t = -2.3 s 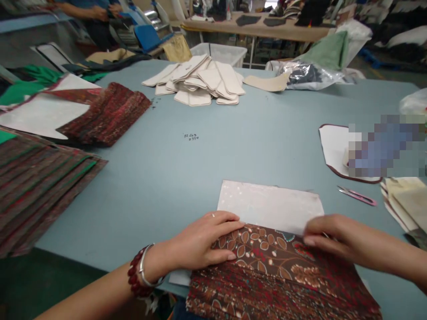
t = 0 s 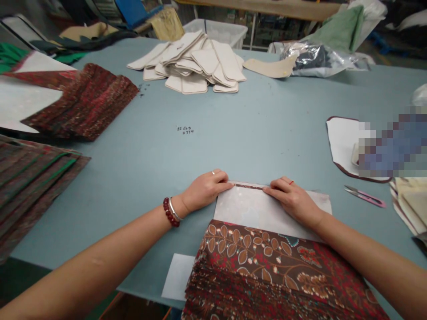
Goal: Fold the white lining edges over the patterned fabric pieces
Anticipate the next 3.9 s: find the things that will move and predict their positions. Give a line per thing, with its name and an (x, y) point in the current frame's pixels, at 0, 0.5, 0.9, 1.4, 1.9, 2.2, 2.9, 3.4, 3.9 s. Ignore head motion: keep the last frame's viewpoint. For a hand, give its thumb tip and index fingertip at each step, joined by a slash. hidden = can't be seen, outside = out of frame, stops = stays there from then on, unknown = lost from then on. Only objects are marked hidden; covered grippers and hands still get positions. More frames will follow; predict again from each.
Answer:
white-lined brown floral fabric piece: (268, 211) (268, 210) (271, 210) (271, 208) (276, 254) (269, 258) (272, 253) stops
white-lined brown floral fabric piece: hidden hidden hidden hidden (286, 222) (286, 222) (280, 211) (272, 219) (271, 215)
left hand: (228, 187)/(236, 188) (223, 187)/(232, 187) (212, 185)/(227, 185) (209, 187)/(227, 182) (234, 268)/(251, 235) (210, 253)/(232, 233) (229, 190)/(229, 199) (229, 190)/(230, 191) (230, 184)/(231, 177)
right hand: (275, 193)/(261, 190) (287, 197)/(276, 196) (321, 202)/(306, 199) (324, 196)/(327, 203) (334, 279)/(351, 286) (239, 206)/(228, 204) (240, 210)/(240, 213) (248, 196)/(255, 193) (272, 195)/(274, 194)

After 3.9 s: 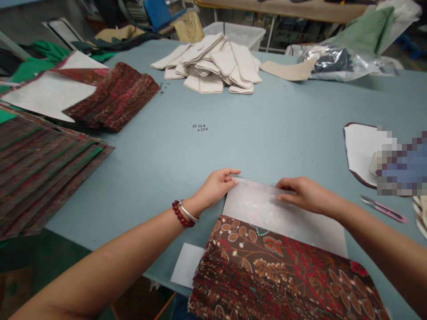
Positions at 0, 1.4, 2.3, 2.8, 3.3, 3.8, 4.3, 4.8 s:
white-lined brown floral fabric piece: (282, 215) (271, 212) (286, 213) (287, 214) (285, 212) (285, 213) (288, 213) (284, 211)
left hand: (240, 183)/(242, 175) (240, 188)/(250, 188) (224, 184)/(233, 183) (235, 189)/(248, 186) (231, 194)/(247, 191) (240, 192)/(255, 188) (252, 191)/(268, 190) (242, 182)/(240, 185)
right hand: (282, 197)/(283, 196) (267, 194)/(255, 188) (351, 213)/(332, 208) (330, 202)/(328, 203) (333, 201)/(331, 204) (338, 206)/(323, 202) (335, 210)/(317, 203) (348, 208)/(332, 204)

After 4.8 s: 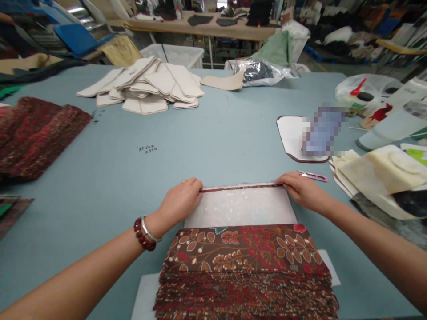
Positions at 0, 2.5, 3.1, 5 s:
white-lined brown floral fabric piece: (242, 206) (244, 242) (244, 242) hidden
white-lined brown floral fabric piece: hidden (246, 206) (237, 210) (248, 250)
left hand: (199, 192)/(198, 195) (193, 193)/(196, 187) (194, 196)/(202, 196) (209, 259)/(222, 234)
right hand: (288, 186)/(277, 187) (234, 189)/(237, 191) (231, 193)/(219, 192) (303, 267)/(308, 270)

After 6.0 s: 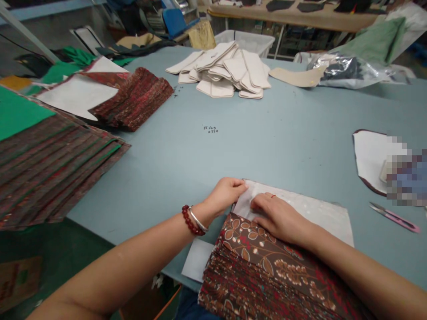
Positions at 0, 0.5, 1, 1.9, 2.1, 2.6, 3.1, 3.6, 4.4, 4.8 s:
white-lined brown floral fabric piece: (304, 212) (288, 217) (291, 215) (285, 214) (284, 213) (290, 215) (288, 214) (300, 219) stops
left hand: (249, 188)/(248, 196) (250, 187)/(247, 190) (250, 180)/(252, 174) (250, 189)/(260, 190) (244, 187)/(249, 189) (232, 184)/(244, 185) (230, 185)/(244, 183) (296, 212)/(308, 211) (284, 211)/(296, 207) (281, 210)/(296, 206)
right hand: (258, 218)/(255, 214) (253, 196)/(255, 187) (282, 192)/(280, 191) (286, 199)/(274, 195) (301, 203)/(291, 203) (352, 218)/(333, 214) (340, 212)/(343, 212) (349, 212)/(349, 216) (320, 197)/(318, 200) (311, 186)/(310, 187)

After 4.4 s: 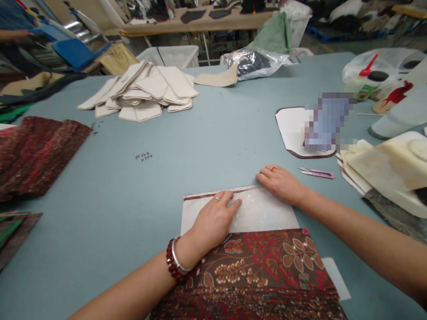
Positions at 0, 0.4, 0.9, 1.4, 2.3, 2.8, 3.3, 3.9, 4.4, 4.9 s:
white-lined brown floral fabric piece: (247, 212) (247, 210) (246, 213) (247, 210) (252, 207) (245, 206) (258, 250) (251, 252) stops
white-lined brown floral fabric piece: hidden hidden hidden hidden hidden hidden (229, 220) (238, 208) stops
left hand: (230, 212)/(241, 203) (227, 213)/(240, 203) (226, 213)/(237, 206) (231, 209)/(241, 195) (240, 200)/(253, 189) (167, 215)/(178, 208) (223, 288)/(235, 250) (161, 246)/(172, 241) (182, 205)/(186, 210) (185, 222)/(182, 233)
right hand: (260, 184)/(260, 187) (250, 176)/(251, 177) (244, 191)/(241, 188) (279, 186)/(270, 188) (285, 184)/(280, 183) (278, 189)/(281, 193) (313, 307)/(314, 297) (207, 222)/(207, 227) stops

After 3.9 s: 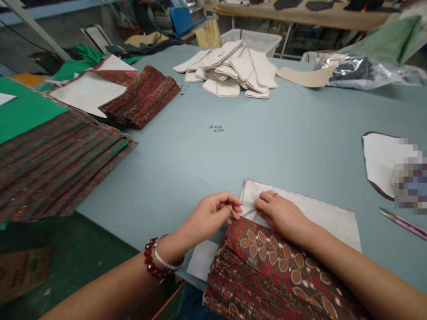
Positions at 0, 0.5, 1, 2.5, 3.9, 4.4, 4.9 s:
white-lined brown floral fabric piece: (308, 214) (308, 213) (311, 214) (298, 219) (293, 217) (293, 217) (296, 264)
left hand: (235, 212)/(244, 212) (247, 184)/(248, 190) (244, 200)/(240, 208) (256, 181)/(257, 174) (240, 186)/(247, 185) (235, 186)/(250, 183) (269, 268)/(284, 240)
right hand: (262, 210)/(261, 214) (259, 211)/(260, 213) (260, 210)/(260, 214) (294, 195)/(297, 197) (346, 218)/(330, 212) (352, 214)/(352, 220) (360, 285)/(360, 276)

